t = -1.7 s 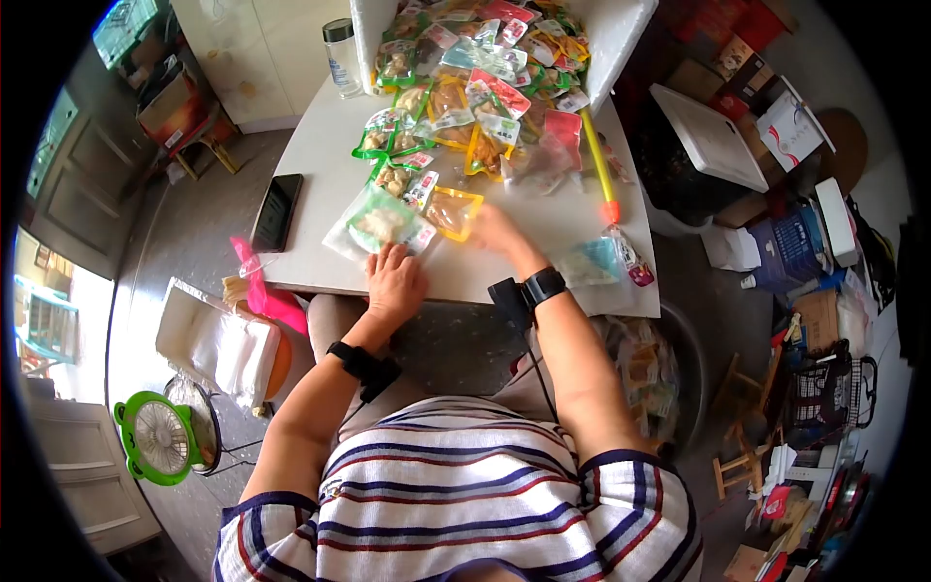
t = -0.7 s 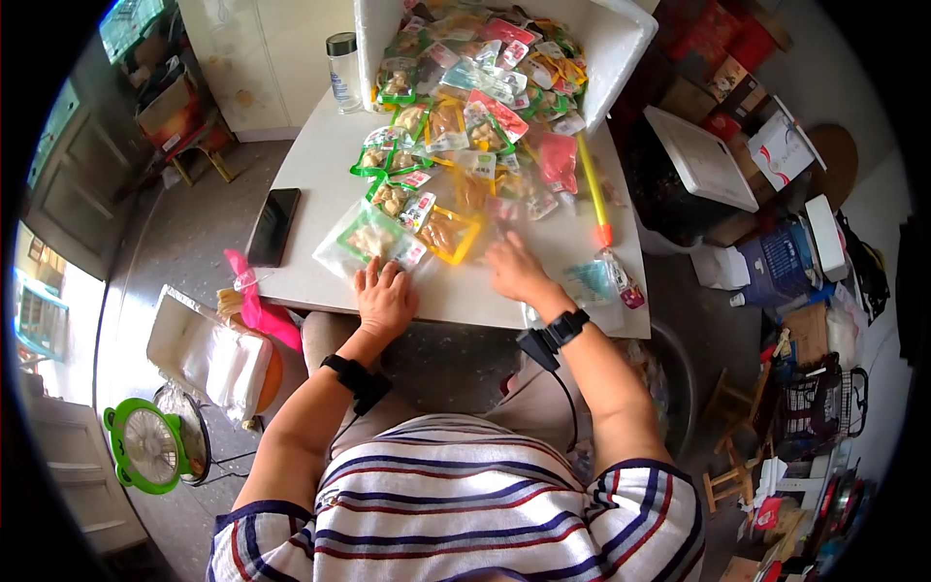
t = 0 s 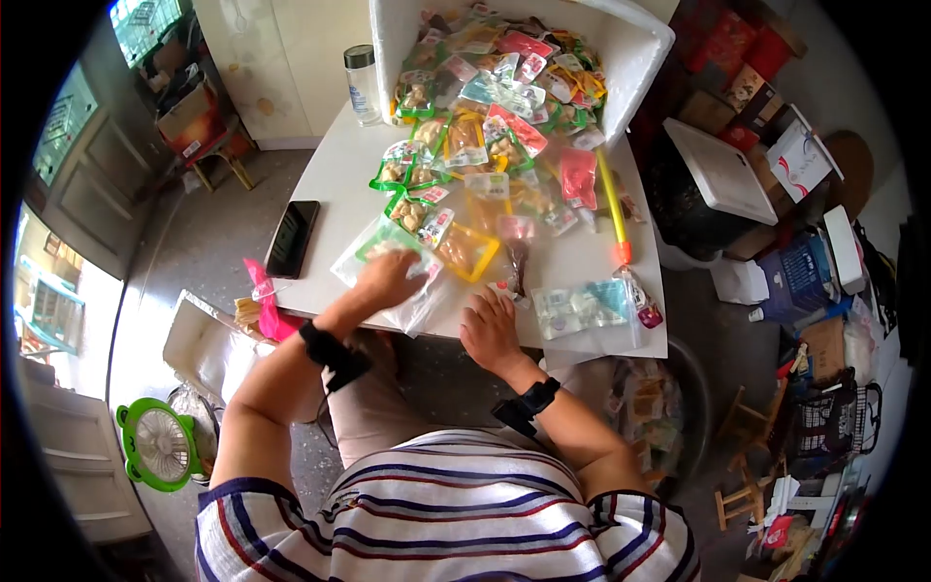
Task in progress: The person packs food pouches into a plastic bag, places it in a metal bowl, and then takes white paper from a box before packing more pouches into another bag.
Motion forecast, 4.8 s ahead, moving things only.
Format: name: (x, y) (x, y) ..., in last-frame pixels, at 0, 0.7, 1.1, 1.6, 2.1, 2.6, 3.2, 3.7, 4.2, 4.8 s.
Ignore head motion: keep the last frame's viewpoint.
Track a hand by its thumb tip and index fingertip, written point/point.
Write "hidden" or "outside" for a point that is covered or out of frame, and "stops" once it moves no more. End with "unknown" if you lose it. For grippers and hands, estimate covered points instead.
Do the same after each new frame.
clear plastic bag of pouches: (390, 274) (405, 275) (405, 275) (405, 275) (405, 275) (387, 271) (391, 283) (394, 292) (389, 287) (395, 275)
green pouch of pale food: (429, 134) (434, 127) (432, 126) (438, 189) (489, 301) (481, 319) (464, 327) (423, 314) (392, 298) (399, 269)
left hand: (423, 279)/(414, 264) (441, 149)/(425, 141) (421, 139)/(415, 141) (433, 227)/(437, 224) (451, 328)/(445, 315) (419, 309)/(415, 310) (431, 329)/(427, 328) (433, 337)/(429, 338) (429, 338)/(430, 335) (420, 315)/(410, 290)
right hand: (465, 327)/(469, 312) (465, 318)/(470, 303) (466, 318)/(471, 304) (473, 317)/(481, 303) (517, 312)/(517, 299) (500, 323)/(503, 310) (481, 323)/(478, 309) (456, 322)/(452, 318) (433, 306)/(426, 302) (475, 308)/(474, 305)

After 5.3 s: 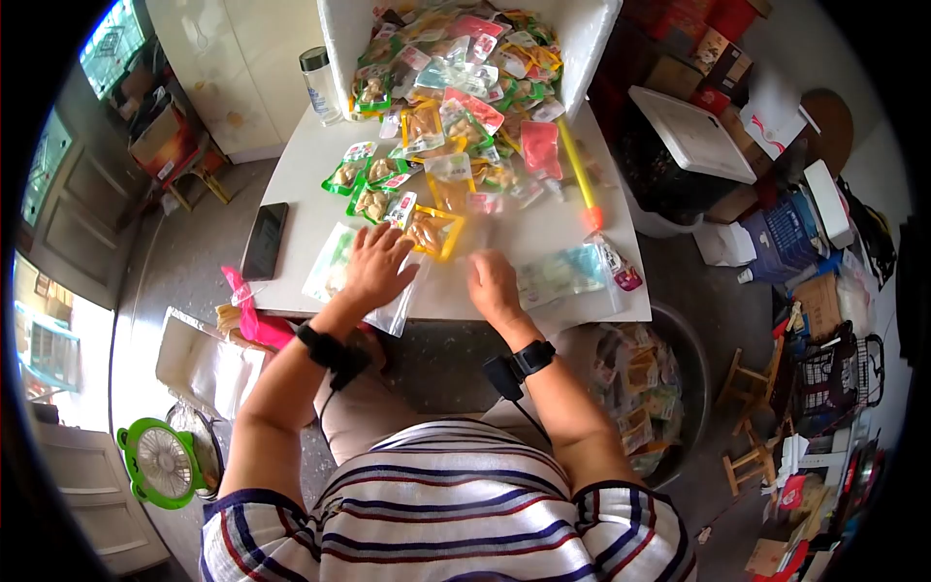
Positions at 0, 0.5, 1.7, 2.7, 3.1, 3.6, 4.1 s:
clear plastic bag of pouches: (356, 274) (409, 285) (409, 285) (409, 285) (409, 285) (355, 272) (356, 274)
green pouch with red mark: hidden (501, 167) (452, 200) (426, 349) (441, 352) (469, 313) (446, 301)
left hand: (414, 266)/(410, 243) (500, 164)/(500, 157) (419, 201)/(423, 198) (383, 339)/(389, 309) (391, 327)/(394, 299) (405, 310)/(399, 307) (395, 301)/(391, 302)
right hand: (473, 267)/(473, 259) (473, 277)/(472, 264) (475, 274)/(475, 263) (468, 363)/(461, 348) (468, 347)/(460, 334) (492, 315)/(490, 307) (470, 299)/(462, 288)

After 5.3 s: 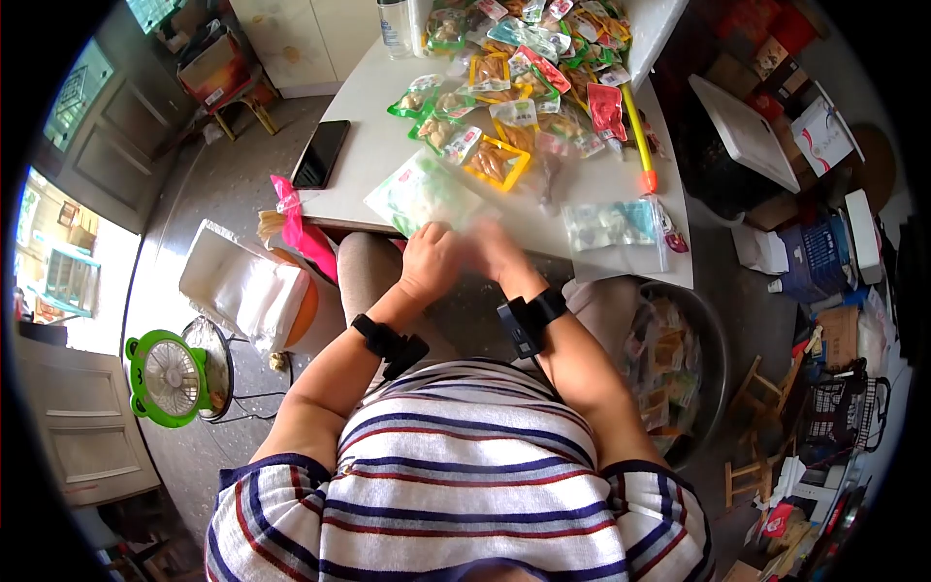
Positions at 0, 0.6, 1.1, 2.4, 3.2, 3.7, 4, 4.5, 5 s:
clear plastic bag of pouches: (428, 198) (427, 198) (468, 206) (665, 356) (649, 334) hidden hidden hidden hidden
green pouch with red mark: (436, 198) (433, 196) (466, 204) hidden hidden hidden hidden hidden hidden
left hand: (457, 248)/(458, 244) (454, 253)/(452, 234) (435, 229)/(445, 215) (450, 317)/(451, 310) (448, 315)/(451, 306) (368, 254)/(365, 247) (280, 291)/(268, 282) (252, 301)/(252, 306) (223, 282)/(229, 280)
right hand: (465, 233)/(460, 230) (462, 223)/(460, 222) (519, 232)/(517, 223) (670, 377)/(671, 381) (662, 321)/(662, 318) (680, 310)/(683, 306) (643, 302)/(658, 297) (636, 296)/(650, 288) (598, 256)/(601, 239)

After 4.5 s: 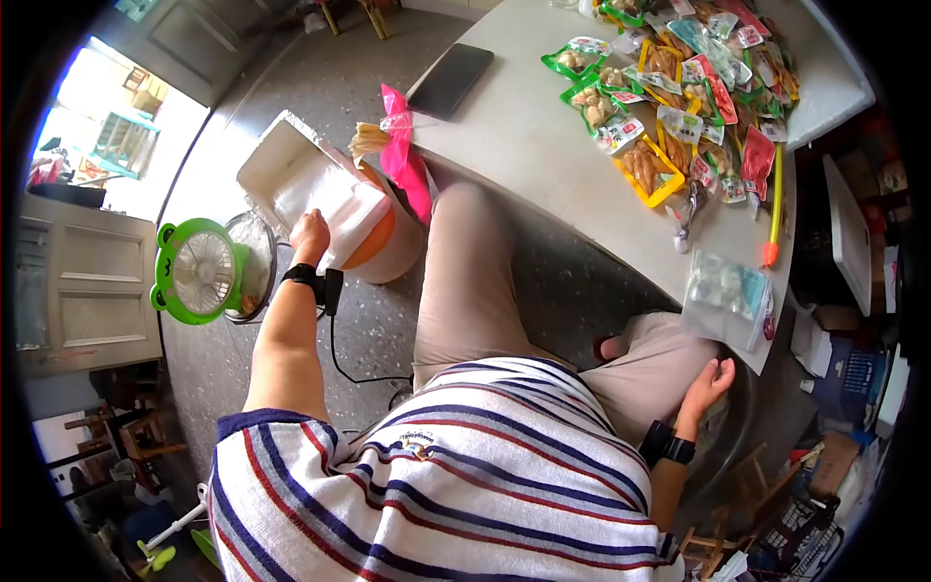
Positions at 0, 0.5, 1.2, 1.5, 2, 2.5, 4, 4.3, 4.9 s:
clear zip plastic bag: (332, 208) (325, 200) (581, 223) (617, 234) (582, 216) (550, 148) (529, 144) stops
green snack pouch with white label: (601, 113) (601, 113) (601, 113) (601, 113) (601, 113) (601, 113) (580, 108) stops
left hand: (319, 216)/(318, 220) (293, 195)/(301, 192) (572, 236)/(571, 225) (605, 263)/(601, 241) (555, 195)/(559, 197) (548, 193)/(563, 183) (563, 198)/(558, 196) stops
right hand: (715, 362)/(728, 359) (716, 326)/(726, 311) (606, 234)/(595, 235) (625, 237)/(610, 239) (611, 213)/(595, 218) (586, 185)/(577, 192) (611, 129)/(620, 131) (598, 125)/(606, 126) (592, 125)/(603, 125)

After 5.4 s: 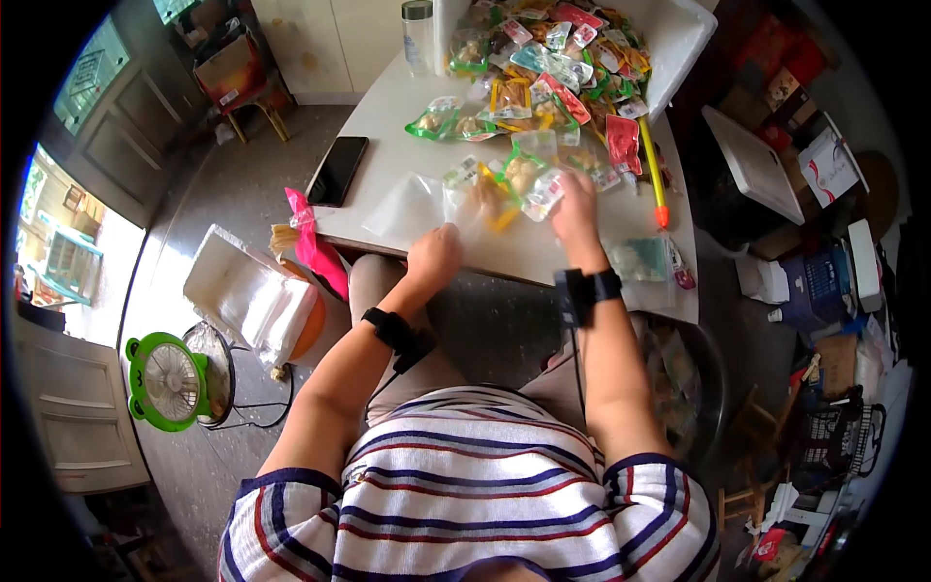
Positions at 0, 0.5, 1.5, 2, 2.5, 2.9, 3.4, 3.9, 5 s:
clear zip plastic bag: (412, 210) (427, 218) (454, 230) (462, 215) (452, 209) (438, 217) (420, 207) (413, 210) (434, 200)
green snack pouch with white label: (531, 182) (514, 256) (481, 249) (469, 219) (457, 213) (450, 220) (445, 211) (448, 207) (440, 203)
left hand: (455, 240)/(451, 239) (465, 242)/(462, 240) (463, 254)/(462, 246) (465, 252)/(466, 246) (463, 244)/(459, 231) (409, 221)/(399, 199) (457, 270)/(446, 225) (464, 267)/(455, 231) (461, 264)/(463, 256)
right hand: (564, 170)/(560, 172) (545, 234)/(545, 237) (508, 259)/(504, 251) (483, 239)/(481, 235) (483, 226)/(482, 222) (492, 231)/(488, 230) (480, 218)/(477, 216) (479, 212)/(477, 208) (558, 186)/(561, 179)

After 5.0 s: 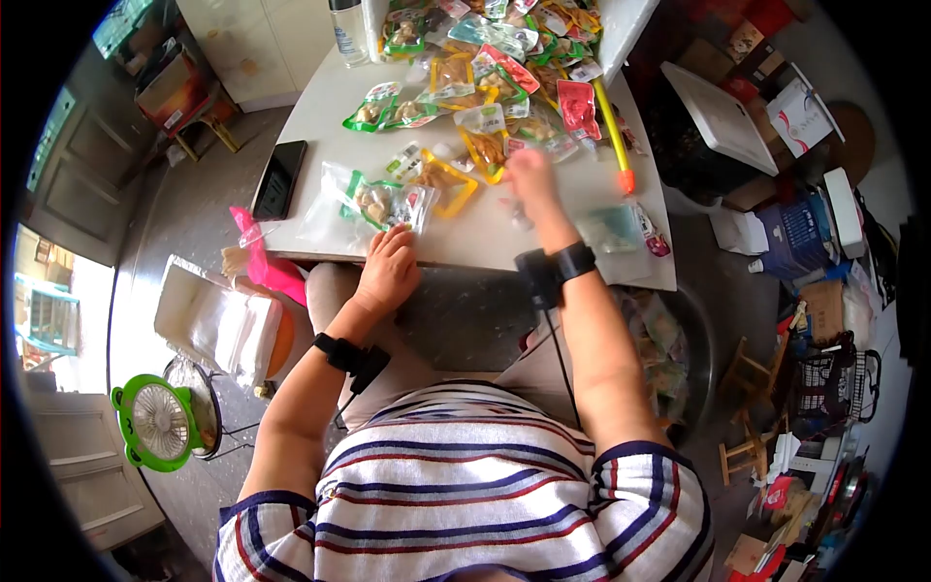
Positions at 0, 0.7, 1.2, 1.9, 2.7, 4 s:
green snack pouch with white label: (383, 202) (383, 202) (383, 202) (383, 202) (372, 202) (361, 203)
green snack pouch with white label: (547, 134) (556, 132) (618, 123) (435, 270) (484, 239) (380, 228)
left hand: (412, 262)/(413, 254) (412, 261)/(414, 253) (420, 261)/(417, 246) (417, 244)/(429, 239) (420, 244)/(405, 232) (409, 248)/(407, 249)
right hand: (508, 163)/(511, 155) (573, 134)/(573, 130) (631, 130)/(627, 123) (482, 289)/(487, 260) (499, 243)/(496, 231) (414, 233)/(409, 230)

